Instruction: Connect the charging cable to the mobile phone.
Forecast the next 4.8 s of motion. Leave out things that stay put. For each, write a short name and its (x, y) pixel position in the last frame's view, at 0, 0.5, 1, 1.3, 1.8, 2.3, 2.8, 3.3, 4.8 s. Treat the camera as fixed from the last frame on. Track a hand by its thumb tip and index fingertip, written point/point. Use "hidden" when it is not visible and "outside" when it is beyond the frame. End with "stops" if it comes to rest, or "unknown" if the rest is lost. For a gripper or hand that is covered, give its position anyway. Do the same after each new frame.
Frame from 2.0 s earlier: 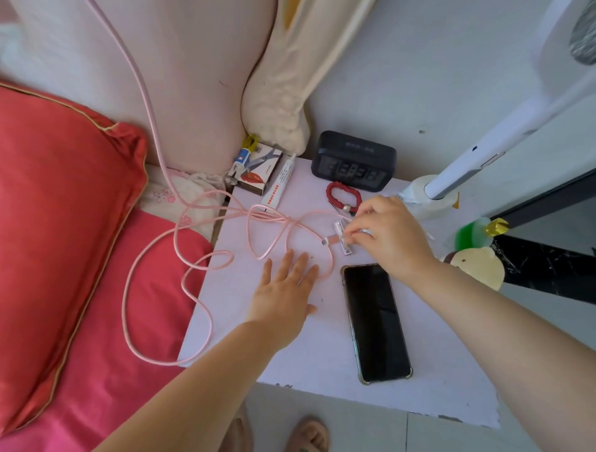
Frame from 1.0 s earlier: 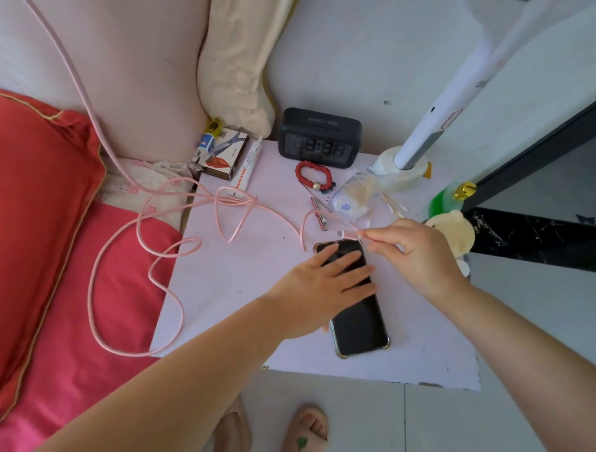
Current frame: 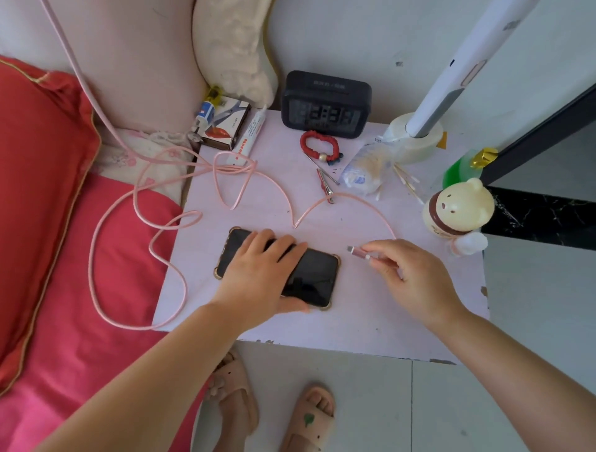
smartphone in a clear case: (279, 268) (279, 269) (281, 269) (280, 269) (286, 256) (292, 281) (290, 280) (282, 292) (289, 272)
pink charging cable: (212, 169) (216, 176) (220, 179) (222, 180) (221, 182) (215, 176) stops
left hand: (305, 309)/(295, 249) (307, 306)/(294, 248) (308, 309)/(304, 237) (309, 308)/(305, 242) (311, 299)/(293, 228) (305, 325)/(330, 258) (330, 265)/(250, 237) (315, 300)/(272, 230) (292, 303)/(292, 232)
right hand: (372, 259)/(362, 246) (358, 285)/(357, 278) (359, 290)/(359, 280) (360, 285)/(359, 279) (368, 270)/(362, 263) (358, 269)/(357, 263) (343, 263)/(347, 263) (353, 254)/(355, 258) (366, 246)/(360, 238)

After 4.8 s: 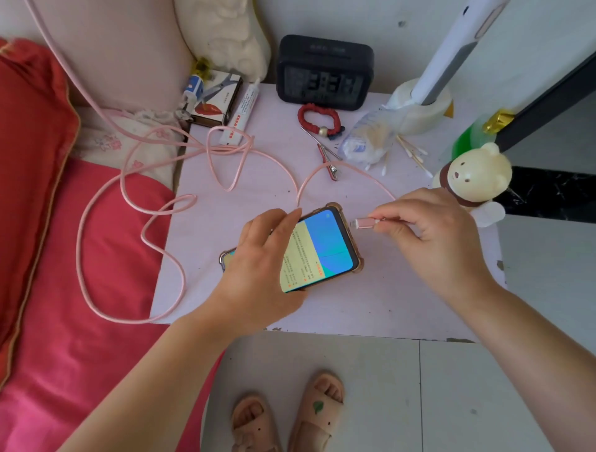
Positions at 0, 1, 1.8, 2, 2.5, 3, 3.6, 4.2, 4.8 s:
smartphone in a clear case: (294, 253) (293, 254) (297, 250) (298, 249) (302, 260) (300, 259) (288, 260) (270, 262) (271, 261)
left hand: (300, 288)/(295, 211) (295, 287)/(293, 214) (300, 284)/(296, 210) (302, 283)/(302, 210) (316, 285)/(331, 215) (318, 288)/(324, 214) (279, 298)/(257, 210) (262, 294)/(242, 219) (259, 294)/(243, 221)
right hand: (376, 221)/(370, 213) (372, 223)/(371, 220) (375, 220)/(373, 215) (377, 223)/(376, 216) (382, 254)/(377, 248) (377, 256)/(373, 244) (316, 293)/(325, 233) (295, 293)/(282, 223) (297, 297)/(285, 224)

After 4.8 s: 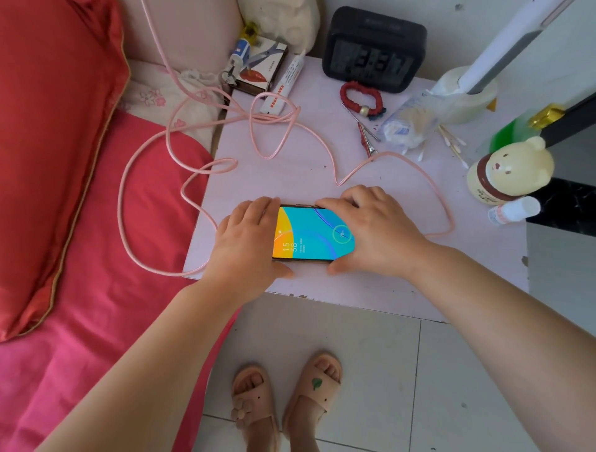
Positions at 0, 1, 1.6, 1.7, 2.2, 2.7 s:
right hand: (325, 269)/(319, 198) (325, 269)/(321, 199) (324, 267)/(320, 204) (325, 266)/(320, 206) (328, 272)/(332, 193) (348, 270)/(353, 199)

